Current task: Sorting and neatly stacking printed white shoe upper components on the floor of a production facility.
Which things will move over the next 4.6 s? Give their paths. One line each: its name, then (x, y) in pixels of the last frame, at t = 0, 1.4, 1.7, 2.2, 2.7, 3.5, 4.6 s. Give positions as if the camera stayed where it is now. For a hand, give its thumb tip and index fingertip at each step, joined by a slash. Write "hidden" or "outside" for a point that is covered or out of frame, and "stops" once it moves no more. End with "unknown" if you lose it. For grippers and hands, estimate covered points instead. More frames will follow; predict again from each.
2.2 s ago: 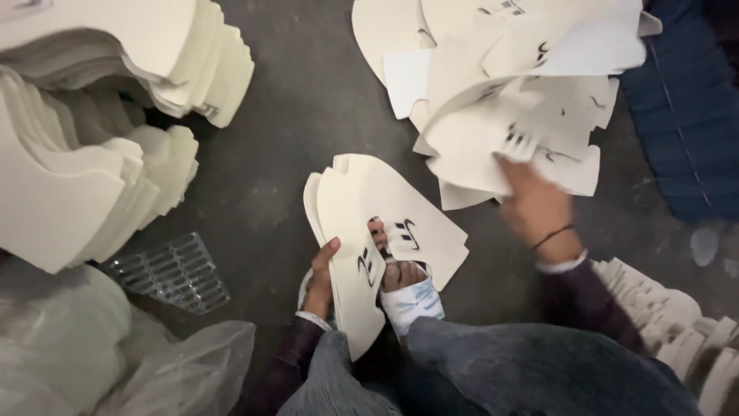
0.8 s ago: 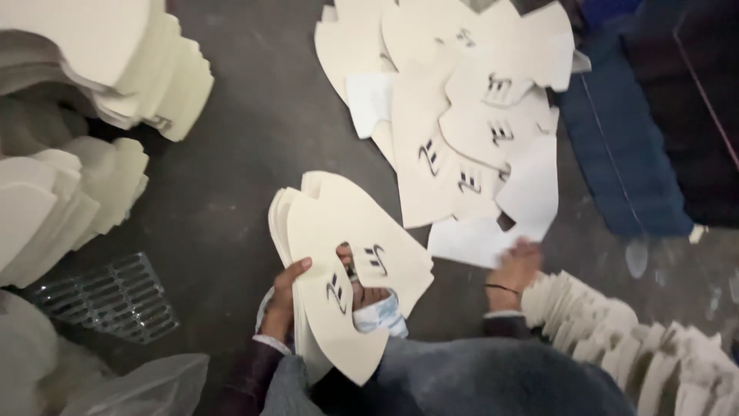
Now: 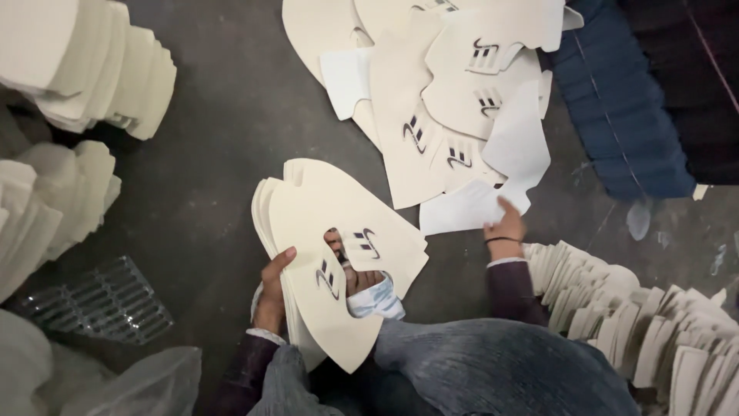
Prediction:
white printed shoe upper: (502, 173) (339, 246) hidden hidden hidden hidden hidden
white printed shoe upper: (471, 92) (469, 96) (337, 247) (333, 243) (329, 242) hidden hidden
white printed shoe upper: (416, 127) (416, 127) (416, 127) (398, 107) (434, 154) (308, 247) hidden
white printed shoe upper: hidden hidden (478, 129) (478, 129) (470, 132) (461, 136) (345, 239)
white printed shoe upper: hidden (493, 42) (493, 42) (493, 42) (493, 42) (493, 42) (467, 103)
left hand: (291, 250)/(326, 238) (285, 259)/(325, 233) (292, 262)/(313, 259) (243, 245)/(291, 219) (242, 247)/(319, 222) (277, 255)/(324, 225) (290, 260)/(320, 253)
right hand: (502, 201)/(505, 204) (471, 132)/(474, 122) (320, 241)/(318, 227) (414, 152)/(426, 124) (417, 212)/(432, 159) (428, 187)/(436, 169) (442, 158)/(439, 141)

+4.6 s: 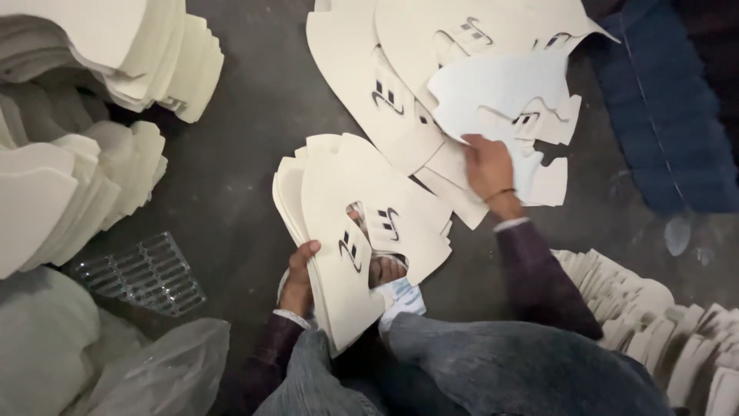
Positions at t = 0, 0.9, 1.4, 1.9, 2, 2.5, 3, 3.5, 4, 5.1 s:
stack of white printed shoe uppers: (354, 235) (349, 239) (347, 242) (351, 244) (354, 240) (333, 257) (354, 243) (351, 245) (359, 249) (347, 241)
white printed shoe upper: (502, 98) (355, 238) (351, 235) hidden hidden hidden hidden hidden hidden hidden
white printed shoe upper: (421, 46) (421, 46) (449, 68) (336, 226) (358, 233) (307, 261) hidden hidden hidden hidden
white printed shoe upper: (372, 87) (372, 87) (372, 87) (372, 87) (372, 87) (316, 159) (347, 240) (362, 238) hidden hidden
white printed shoe upper: hidden (521, 137) (521, 137) (521, 137) (521, 137) (521, 137) (521, 137) (523, 128) (377, 218) (355, 229)
white printed shoe upper: hidden hidden hidden hidden hidden hidden (400, 96) (400, 96) (400, 96) (450, 121)
left hand: (313, 247)/(342, 243) (275, 237)/(303, 219) (315, 267)/(308, 253) (324, 267)/(322, 255) (313, 261)/(320, 257) (284, 238)/(329, 225) (313, 261)/(298, 248) (307, 268)/(292, 253) (296, 256)/(319, 251) (307, 260)/(315, 253)
right hand: (471, 154)/(469, 137) (346, 256)/(347, 204) (459, 124)/(484, 97) (371, 281)/(343, 275) (382, 238)/(374, 217) (408, 228)/(394, 209) (355, 287)/(341, 223) (503, 194)/(503, 151) (358, 266)/(357, 214) (434, 210)/(432, 204)

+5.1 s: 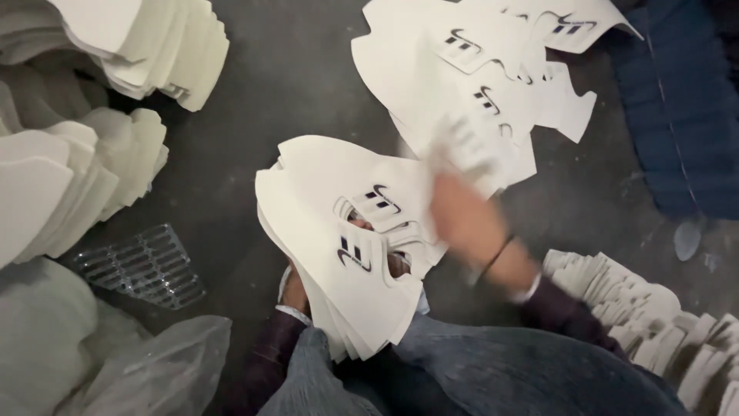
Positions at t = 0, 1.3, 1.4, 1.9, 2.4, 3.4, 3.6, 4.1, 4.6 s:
white printed shoe upper: (456, 121) (361, 230) (356, 231) hidden hidden hidden hidden hidden hidden
white printed shoe upper: hidden (488, 104) (431, 128) (351, 229) (353, 227) hidden hidden hidden hidden
white printed shoe upper: (543, 92) (543, 92) (543, 92) (543, 92) (511, 100) (358, 231) (356, 247) (350, 245) hidden
white printed shoe upper: hidden hidden hidden (454, 126) (454, 126) (454, 126) (454, 126) (451, 108) (404, 237)
left hand: (305, 259)/(314, 253) (308, 265)/(313, 255) (308, 266)/(312, 255) (303, 265)/(309, 258) (291, 261)/(308, 256) (301, 261)/(312, 255) (309, 264)/(314, 256) (313, 277)/(315, 273) (310, 276)/(314, 269)
right hand: (436, 211)/(434, 205) (468, 176)/(468, 159) (437, 217)/(431, 200) (483, 115)/(502, 81) (472, 135)/(473, 123) (352, 239)/(362, 184) (344, 259)/(355, 199) (463, 159)/(466, 128) (362, 262)/(353, 231)

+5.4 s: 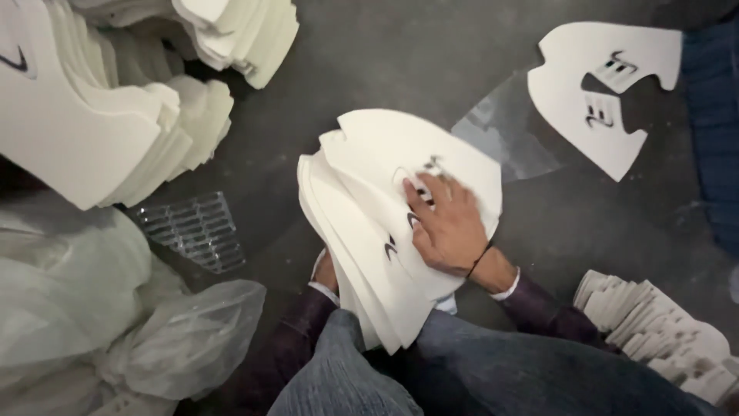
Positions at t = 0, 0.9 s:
white printed shoe upper: (416, 196) (394, 204)
white printed shoe upper: (595, 83) (596, 65)
right hand: (415, 229)/(404, 180) (569, 128)/(582, 105)

